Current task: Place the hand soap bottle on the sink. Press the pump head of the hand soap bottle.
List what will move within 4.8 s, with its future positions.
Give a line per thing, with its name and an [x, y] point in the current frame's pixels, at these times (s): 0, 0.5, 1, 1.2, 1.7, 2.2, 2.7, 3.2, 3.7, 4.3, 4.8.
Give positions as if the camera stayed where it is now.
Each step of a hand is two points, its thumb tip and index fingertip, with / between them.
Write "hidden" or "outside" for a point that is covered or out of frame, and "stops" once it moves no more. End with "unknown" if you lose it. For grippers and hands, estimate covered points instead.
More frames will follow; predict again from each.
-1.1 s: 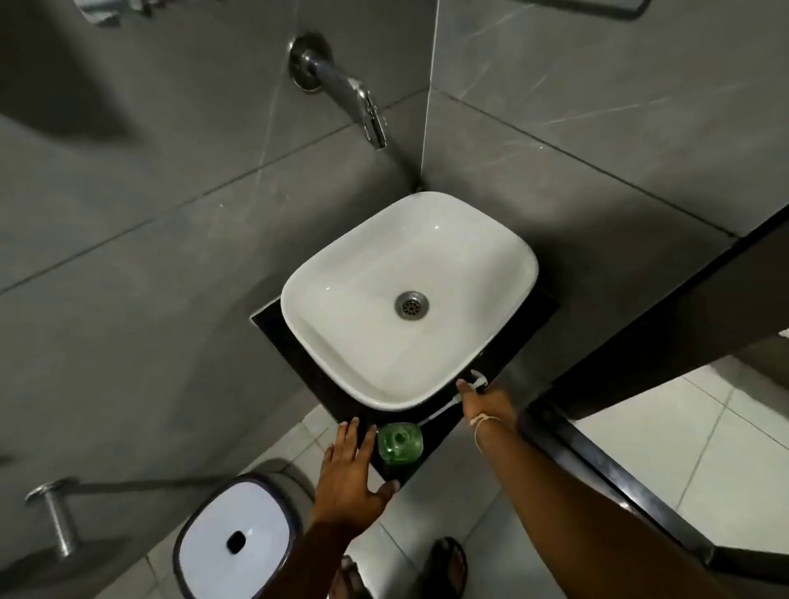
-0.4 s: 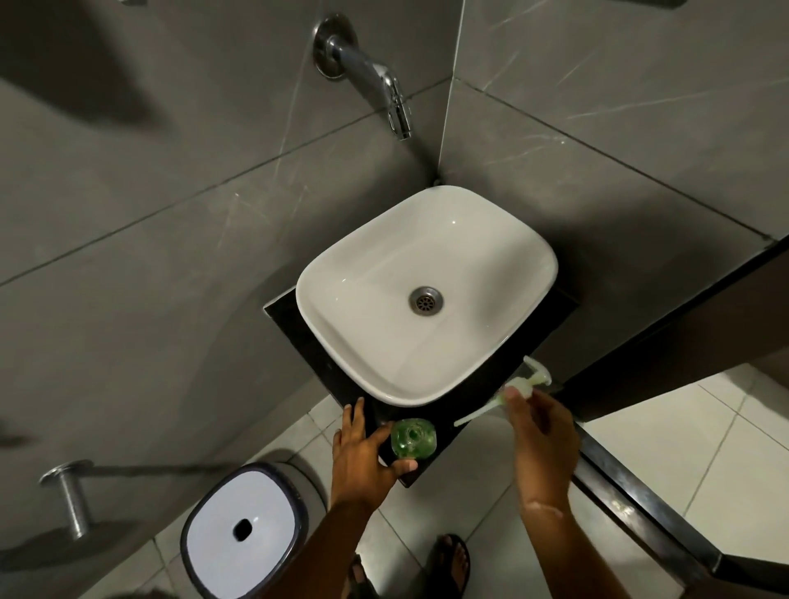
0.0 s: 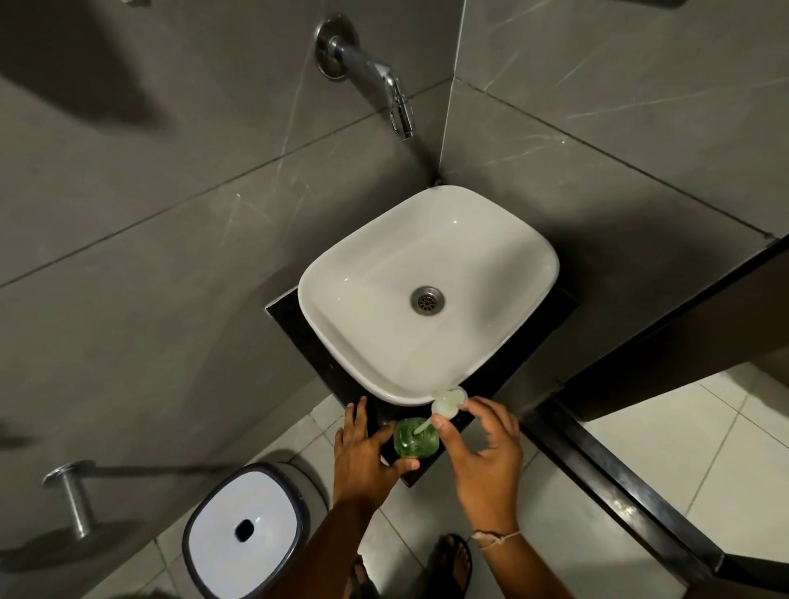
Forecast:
white soap pump head with tube: [446, 405] [414, 428] [416, 430] stops
right hand: [435, 421]/[450, 403] [408, 444]/[423, 427] [394, 443]/[425, 435] [402, 446]/[420, 421] [395, 440]/[424, 432] [393, 442]/[416, 423] [397, 443]/[418, 422] [403, 444]/[418, 424] [400, 442]/[422, 431] [406, 447]/[415, 417] [423, 426]/[413, 412]

